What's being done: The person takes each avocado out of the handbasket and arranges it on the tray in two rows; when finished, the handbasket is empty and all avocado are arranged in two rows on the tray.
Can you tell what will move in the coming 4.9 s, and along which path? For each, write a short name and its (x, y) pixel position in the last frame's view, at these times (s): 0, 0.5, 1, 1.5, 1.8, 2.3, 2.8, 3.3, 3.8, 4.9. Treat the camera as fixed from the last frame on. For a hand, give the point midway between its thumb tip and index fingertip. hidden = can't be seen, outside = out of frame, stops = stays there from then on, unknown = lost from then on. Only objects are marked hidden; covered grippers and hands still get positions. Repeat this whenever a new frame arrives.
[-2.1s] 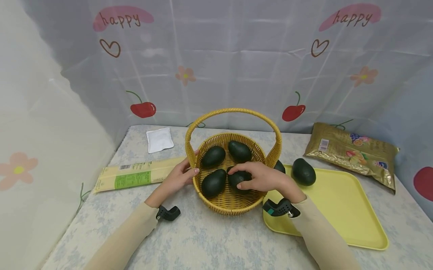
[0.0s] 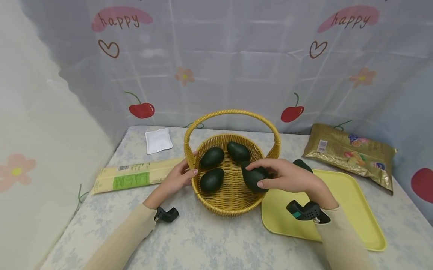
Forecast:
dark green avocado: (254, 178) (300, 187) (339, 173) (339, 176) (340, 178) (343, 179) (346, 180) stops
right hand: (254, 178) (300, 183) (338, 168) (335, 171) (334, 173) (337, 174) unknown

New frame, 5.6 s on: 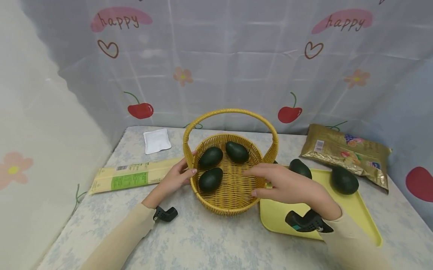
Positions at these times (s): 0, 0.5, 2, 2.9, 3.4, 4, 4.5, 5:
dark green avocado: (210, 180) (210, 180) (212, 191) (213, 192) (216, 192) (242, 184) (263, 185) (282, 192)
right hand: (247, 184) (221, 178) (209, 187) (209, 193) (213, 192) (240, 184) (262, 185) (281, 190)

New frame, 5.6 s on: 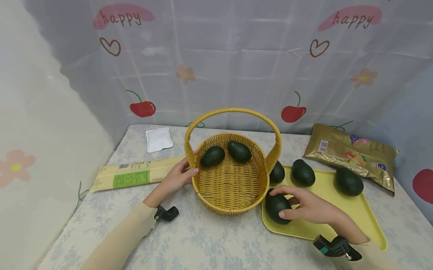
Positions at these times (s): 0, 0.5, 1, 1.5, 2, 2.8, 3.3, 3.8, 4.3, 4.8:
right hand: (277, 203) (273, 204) (278, 198) (283, 194) (279, 183) (243, 170) (233, 161) (230, 157) (229, 156) (233, 158)

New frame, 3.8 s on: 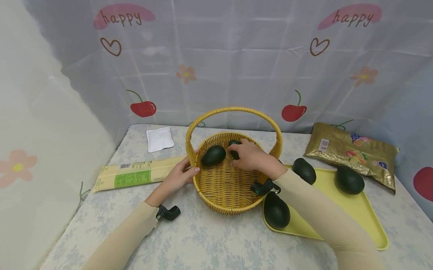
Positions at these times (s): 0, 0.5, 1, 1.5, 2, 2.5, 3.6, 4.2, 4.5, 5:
dark green avocado: (238, 150) (238, 151) (239, 155) (240, 157) (240, 157) (240, 157) (268, 177) (304, 191) (313, 202) (318, 213)
right hand: (230, 157) (230, 155) (234, 157) (234, 160) (234, 159) (233, 160) (263, 181) (300, 191) (310, 199) (312, 210)

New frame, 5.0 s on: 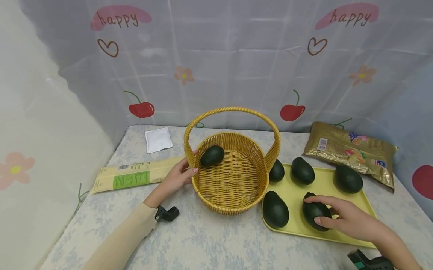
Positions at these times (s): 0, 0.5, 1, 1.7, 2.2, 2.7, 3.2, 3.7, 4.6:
dark green avocado: (317, 212) (316, 214) (313, 216) (305, 215) (306, 216) (314, 218) (316, 217) (314, 214) (314, 214)
right hand: (310, 210) (310, 210) (311, 207) (305, 200) (303, 205) (308, 207) (310, 204) (313, 194) (241, 169)

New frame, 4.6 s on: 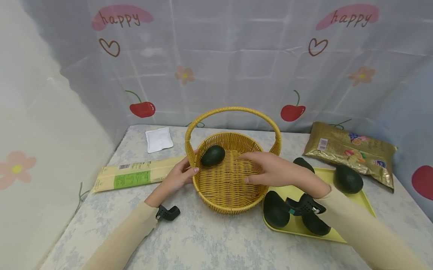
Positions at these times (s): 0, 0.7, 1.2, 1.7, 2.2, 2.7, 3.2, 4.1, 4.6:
dark green avocado: (212, 156) (213, 156) (213, 159) (215, 161) (215, 162) (219, 165) (230, 171) (279, 186) (312, 186)
right hand: (242, 169) (216, 152) (210, 155) (208, 161) (209, 162) (211, 164) (222, 171) (271, 185) (308, 182)

